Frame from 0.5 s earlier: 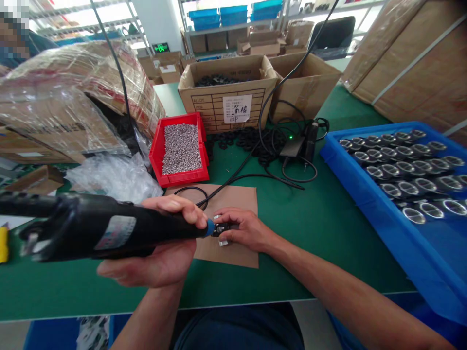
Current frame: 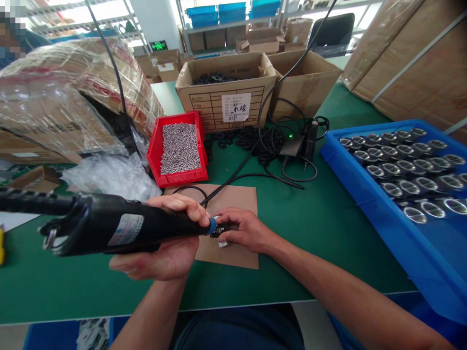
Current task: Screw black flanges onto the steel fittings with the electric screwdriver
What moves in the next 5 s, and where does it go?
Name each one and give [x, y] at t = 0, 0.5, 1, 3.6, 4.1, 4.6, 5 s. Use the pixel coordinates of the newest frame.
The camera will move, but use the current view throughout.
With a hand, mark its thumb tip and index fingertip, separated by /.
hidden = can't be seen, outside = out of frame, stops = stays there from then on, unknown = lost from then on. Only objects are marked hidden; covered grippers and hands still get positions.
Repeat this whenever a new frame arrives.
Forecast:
black and blue electric screwdriver: [128, 225] [127, 235] [132, 225] hidden [128, 231] stops
steel fitting with black flange: [222, 232] [223, 229] [222, 229] outside outside hidden hidden
steel fitting: [163, 211] [163, 211] [163, 211] [163, 211] [166, 214] [165, 213] [163, 226]
left hand: [74, 299]/[184, 208] [95, 294]/[187, 211] [102, 272]/[189, 206] unknown
right hand: [219, 241]/[212, 223] [219, 240]/[213, 223] [217, 241]/[212, 224] outside outside [339, 207]/[340, 175] [176, 243]/[161, 227]

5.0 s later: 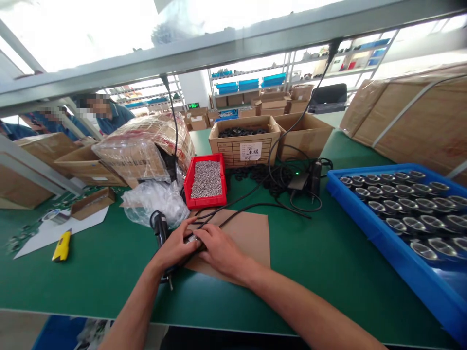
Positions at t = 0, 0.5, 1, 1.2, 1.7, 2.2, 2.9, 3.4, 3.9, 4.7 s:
steel fitting: [191, 238] [221, 241] [239, 244] [241, 243] [240, 241] [246, 232] [255, 234] [252, 236] [247, 239] [236, 242]
left hand: [201, 240]/[198, 218] [208, 234]/[207, 219] [226, 230]/[227, 223] [228, 239]/[229, 235] [228, 241]/[229, 234] [227, 194]/[226, 194] [249, 190]/[251, 188] [251, 193]/[249, 190] [238, 247]/[243, 234] [238, 249]/[237, 237]
right hand: [202, 250]/[193, 235] [224, 248]/[223, 238] [237, 257]/[241, 240] [238, 256]/[241, 241] [237, 255]/[239, 238] [242, 241]/[241, 228] [245, 243]/[241, 232] [247, 256]/[238, 230] [245, 255]/[237, 222] [241, 260]/[233, 225]

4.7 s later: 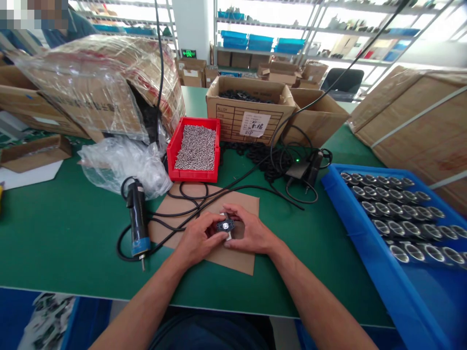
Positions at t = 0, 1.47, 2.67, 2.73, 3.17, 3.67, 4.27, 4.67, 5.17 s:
right hand: [227, 247]/[224, 207] [197, 171]/[199, 171] [216, 200]/[215, 191] [210, 182]/[206, 175] [189, 152]/[194, 152] [187, 148]/[190, 150] [220, 222]/[221, 221] [217, 222]/[220, 221] [215, 221]/[221, 215]

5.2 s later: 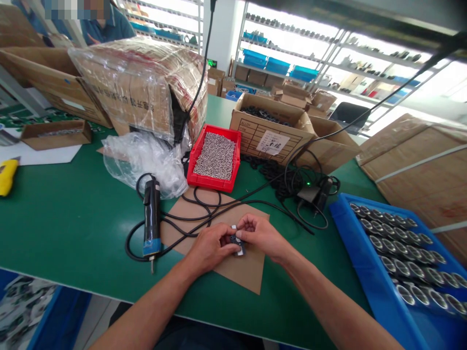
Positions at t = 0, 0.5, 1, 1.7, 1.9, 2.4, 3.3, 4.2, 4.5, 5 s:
black and blue electric screwdriver: [151, 220] [151, 220] [151, 220] [151, 220] [151, 220] [151, 220] [169, 221] [235, 205] [230, 208] [239, 225]
steel fitting: [238, 244] [240, 242] [238, 243] [238, 245] [239, 245] [241, 243] [247, 244] stops
black flange: [236, 240] [239, 239] [238, 239] [235, 240] [238, 238] [241, 240] [247, 240] stops
left hand: [239, 249]/[238, 239] [239, 249]/[236, 237] [238, 249]/[236, 237] [239, 249]/[234, 244] [238, 249]/[237, 240] [238, 249]/[237, 239] [182, 200]/[163, 192] [260, 237]/[262, 208] [219, 245]/[261, 210] [265, 262]/[278, 223]
right hand: [235, 233]/[239, 229] [214, 162]/[213, 162] [222, 163]/[216, 164] [236, 243]/[234, 242] [234, 241]/[236, 233] [242, 252]/[238, 234] [246, 251]/[243, 233] stops

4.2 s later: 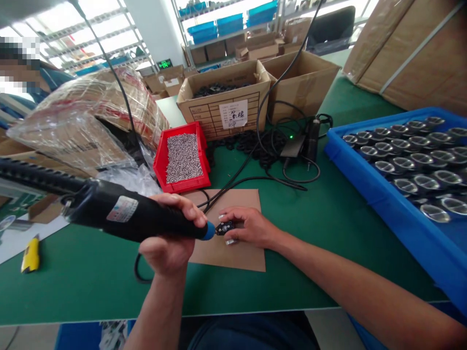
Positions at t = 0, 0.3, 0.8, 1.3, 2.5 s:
black and blue electric screwdriver: [139, 216] [151, 216] [151, 232] [137, 221] [152, 221]
left hand: [136, 247]/[176, 204] [102, 271]/[186, 204] [130, 276]/[200, 212] [103, 266]/[185, 206] [123, 261]/[197, 207]

